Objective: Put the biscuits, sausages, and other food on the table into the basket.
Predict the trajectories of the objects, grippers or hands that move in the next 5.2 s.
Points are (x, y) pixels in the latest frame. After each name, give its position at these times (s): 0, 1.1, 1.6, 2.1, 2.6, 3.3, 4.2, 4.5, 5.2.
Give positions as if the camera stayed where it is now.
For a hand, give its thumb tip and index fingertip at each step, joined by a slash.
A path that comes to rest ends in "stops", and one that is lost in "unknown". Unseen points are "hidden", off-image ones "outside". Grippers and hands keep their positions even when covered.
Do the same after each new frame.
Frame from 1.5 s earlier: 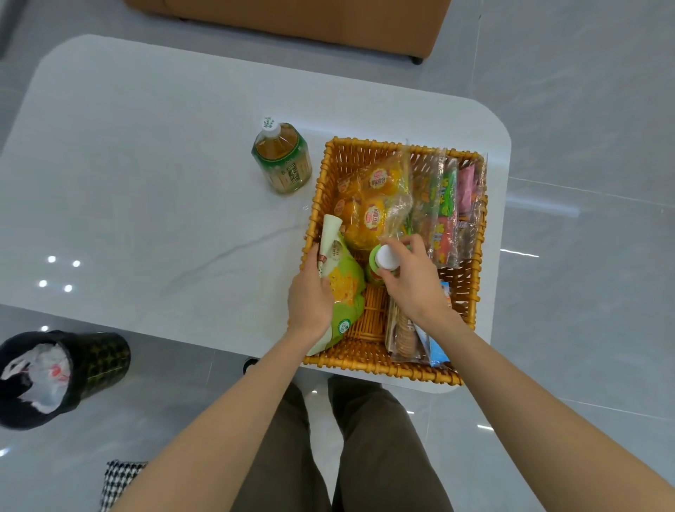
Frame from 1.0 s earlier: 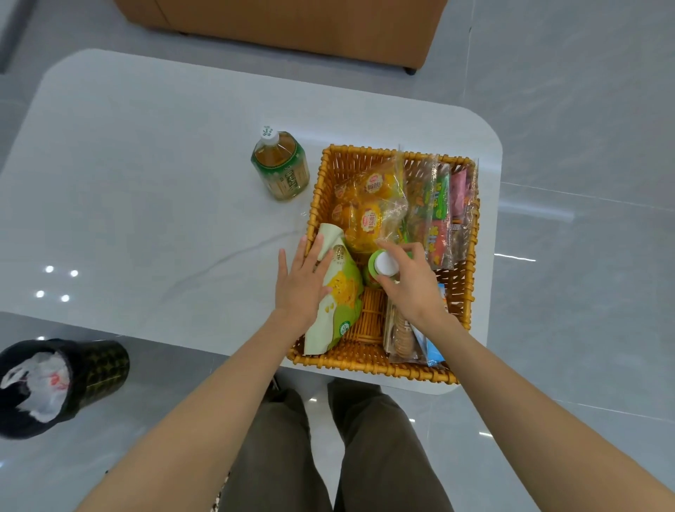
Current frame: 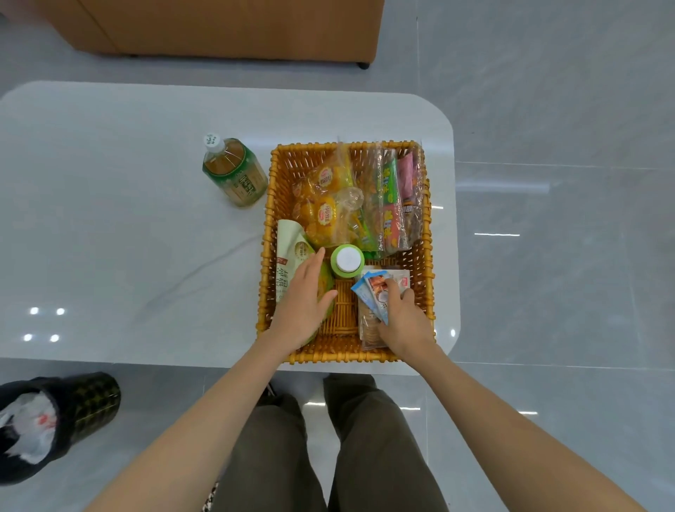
light green juice bottle: (347, 262) (347, 262) (347, 262) (347, 262) (330, 292) (344, 256) (332, 261) (331, 279) (340, 284)
green and white cracker bag: (297, 270) (299, 273) (301, 276) (300, 279) (303, 278) (303, 280) (304, 282) (302, 267) (298, 292)
small blue snack packets: (374, 293) (337, 313) (336, 311) (328, 328) (333, 313) stops
clear pack of brown biscuits: (371, 323) (360, 301) (341, 301) (341, 301) (341, 301) (341, 301) (341, 301) (368, 303) (371, 301)
left hand: (337, 286)/(321, 243) (307, 303)/(312, 279) (301, 307)/(308, 283) (295, 302)/(299, 272) (300, 304)/(300, 272) (290, 295)/(292, 259) (298, 282)/(294, 242) (323, 298)/(309, 252) (359, 319)/(332, 296)
right hand: (372, 315)/(387, 276) (357, 326)/(349, 305) (350, 333)/(334, 315) (350, 324)/(334, 310) (346, 322)/(326, 298) (343, 266)/(364, 240) (336, 274)/(357, 239) (382, 298)/(393, 281) (383, 305)/(382, 280)

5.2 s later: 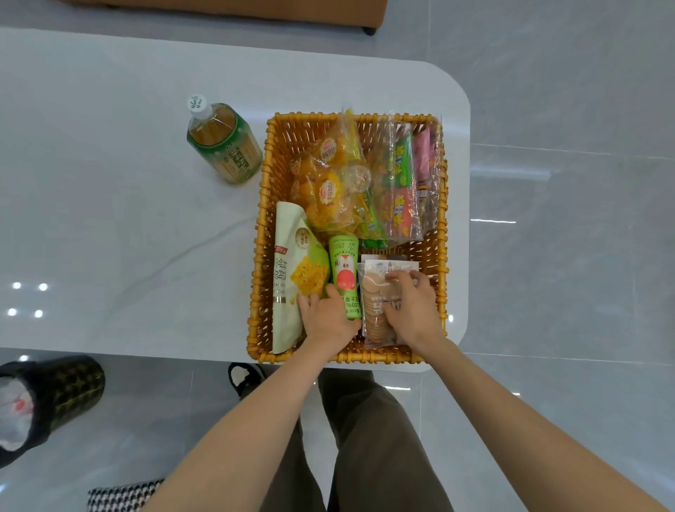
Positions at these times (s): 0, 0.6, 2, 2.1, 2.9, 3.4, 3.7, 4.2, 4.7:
light green juice bottle: (345, 278) (216, 276) (159, 226) (166, 225) (220, 196) (217, 188) (231, 218) (212, 229) (183, 231)
small blue snack packets: (336, 311) (336, 311) (331, 277) (330, 280) (332, 306) (327, 308) (327, 308) (327, 308) hidden
clear pack of brown biscuits: (382, 301) (374, 301) (394, 295) (394, 295) (394, 295) (386, 294) (385, 294) (350, 288) (338, 294)
left hand: (361, 314)/(333, 288) (273, 283)/(254, 248) (256, 239)/(229, 203) (258, 239)/(231, 203) (274, 217)/(246, 181) (280, 228)/(256, 190) (287, 244)/(261, 206) (284, 240)/(256, 202) (276, 238)/(248, 200)
right hand: (389, 300)/(389, 272) (363, 285)/(362, 272) (344, 295)/(352, 295) (337, 299)/(349, 297) (335, 275)/(331, 255) (363, 282)/(360, 260) (371, 297)/(419, 266) (346, 299)/(362, 292) (323, 305)/(346, 289)

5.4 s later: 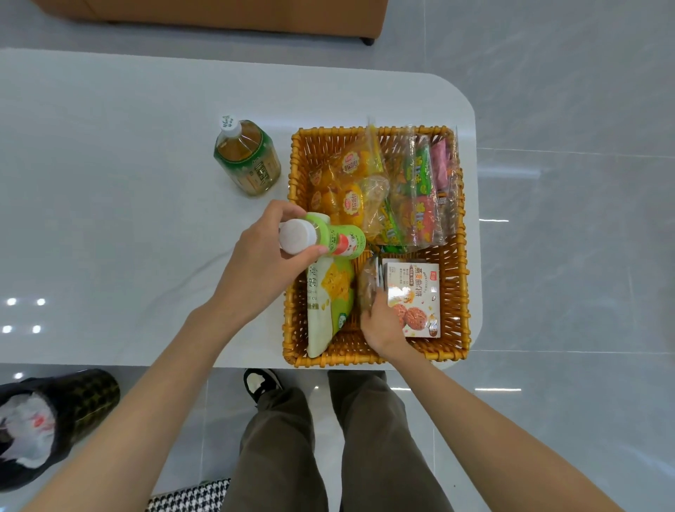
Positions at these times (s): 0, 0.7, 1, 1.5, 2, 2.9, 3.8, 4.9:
light green juice bottle: (326, 239) (340, 255) (381, 285) (505, 290) (501, 287) (462, 293) (448, 298) (383, 325)
green and white cracker bag: (330, 292) (330, 292) (330, 292) (330, 292) (330, 292) (330, 292) (330, 292) (321, 265)
clear pack of brown biscuits: (368, 287) (372, 294) (372, 294) (372, 294) (372, 294) (375, 298) (376, 304) (368, 283)
left hand: (328, 246)/(304, 211) (346, 265)/(321, 228) (398, 279)/(367, 260) (415, 298)/(412, 268) (436, 334)/(437, 268) (377, 317)/(385, 258) (387, 319)/(399, 255) (349, 297)/(381, 257)
right hand: (365, 310)/(372, 290) (386, 287)/(389, 265) (369, 314)/(376, 262) (476, 279)/(498, 261) (479, 274)/(501, 255) (441, 280)/(462, 259) (431, 292)/(448, 270) (372, 348)/(377, 306)

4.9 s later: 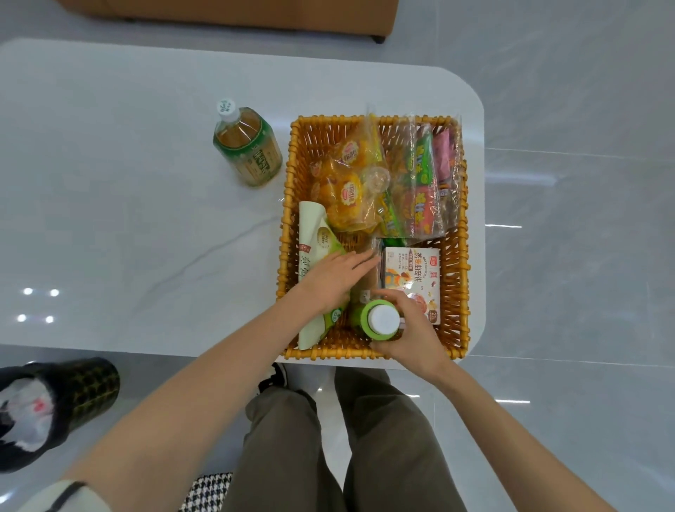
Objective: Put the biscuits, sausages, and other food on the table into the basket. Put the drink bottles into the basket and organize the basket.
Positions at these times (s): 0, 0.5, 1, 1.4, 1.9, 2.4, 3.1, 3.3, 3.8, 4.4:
light green juice bottle: (378, 319) (367, 324) (415, 305) stops
tea bottle with dark green label: (248, 146) (248, 146) (248, 146) (248, 146) (248, 146) (248, 146) (238, 144) (221, 139) (147, 72) hidden
wicker basket: (374, 236) (374, 236) (374, 240) (385, 230) (415, 224) (419, 235) stops
green and white cracker bag: (317, 257) (325, 271) (367, 266) stops
clear pack of brown biscuits: (366, 278) (378, 265) stops
left hand: (345, 290)/(379, 250) (326, 281)/(338, 244) (293, 279)/(294, 254) (308, 263)/(310, 240) (338, 246)/(324, 227) (209, 181)/(199, 158) (157, 140)/(154, 120) (171, 144)/(152, 107) (161, 122)/outside unknown
right hand: (364, 342)/(372, 298) (351, 330)/(353, 301) (438, 292)/(457, 282) (466, 286)/(473, 282) (498, 273)/(508, 263) (336, 165)/(331, 136) (226, 125)/(232, 113) (195, 103)/(213, 92) outside unknown

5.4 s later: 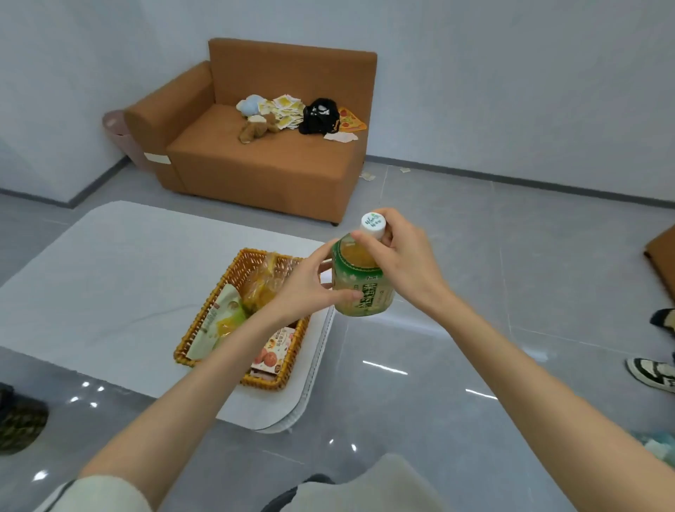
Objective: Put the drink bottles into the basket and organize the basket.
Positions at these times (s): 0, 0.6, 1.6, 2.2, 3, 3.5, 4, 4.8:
tea bottle with dark green label: (363, 272) (375, 196) (317, 240) (317, 247) stops
left hand: (363, 294)/(353, 244) (381, 203)/(367, 175) (327, 256)/(308, 260) (324, 258)/(307, 258) (292, 325)/(297, 332) (294, 332)/(296, 334) (309, 322)/(307, 329) (264, 356)/(254, 351)
right hand: (353, 228)/(362, 226) (369, 159)/(373, 158) (316, 225)/(314, 220) (318, 231)/(313, 230) (316, 277)/(317, 279) (318, 277)/(318, 277) (316, 272)/(315, 275) (287, 322)/(280, 323)

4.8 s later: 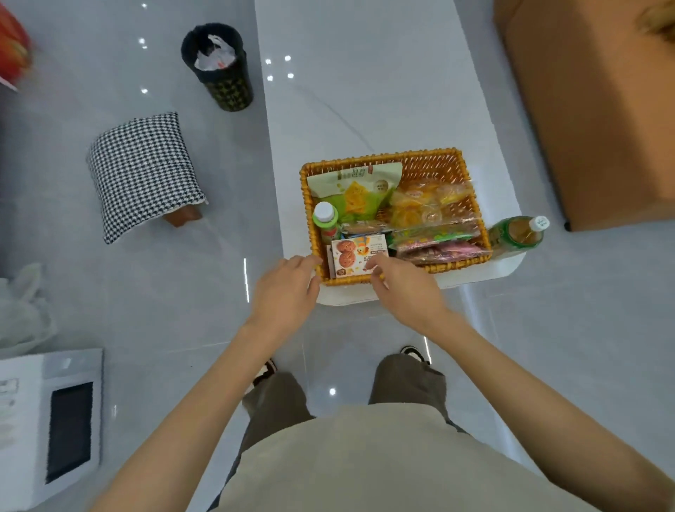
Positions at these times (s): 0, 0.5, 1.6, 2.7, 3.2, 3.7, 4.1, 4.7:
clear bag of orange jelly cups: (422, 214) (422, 214) (422, 214) (424, 198) (426, 201) (428, 197) (429, 197) (430, 182)
clear bag of orange jelly cups: (429, 194) (429, 194) (429, 194) (437, 174) (451, 176) (451, 180) (431, 177) (430, 170)
clear pack of green and red sausages: (435, 234) (435, 234) (435, 234) (435, 234) (442, 230) (439, 212) (437, 225) (445, 206)
clear pack with pink snacks: (448, 252) (448, 252) (448, 252) (448, 252) (464, 244) (453, 235) (458, 234) (454, 220)
left hand: (316, 270)/(320, 253) (274, 189)/(291, 178) (403, 159)/(427, 158) (420, 173)/(459, 158) (441, 184)/(458, 146) (444, 182)/(469, 169) (436, 169)/(450, 161) (392, 164)/(404, 151)
right hand: (373, 272)/(368, 262) (328, 238)/(334, 231) (402, 204)/(414, 212) (422, 203)/(449, 193) (434, 229)/(460, 235) (429, 211)/(449, 212) (431, 233)/(462, 241) (395, 196)/(425, 193)

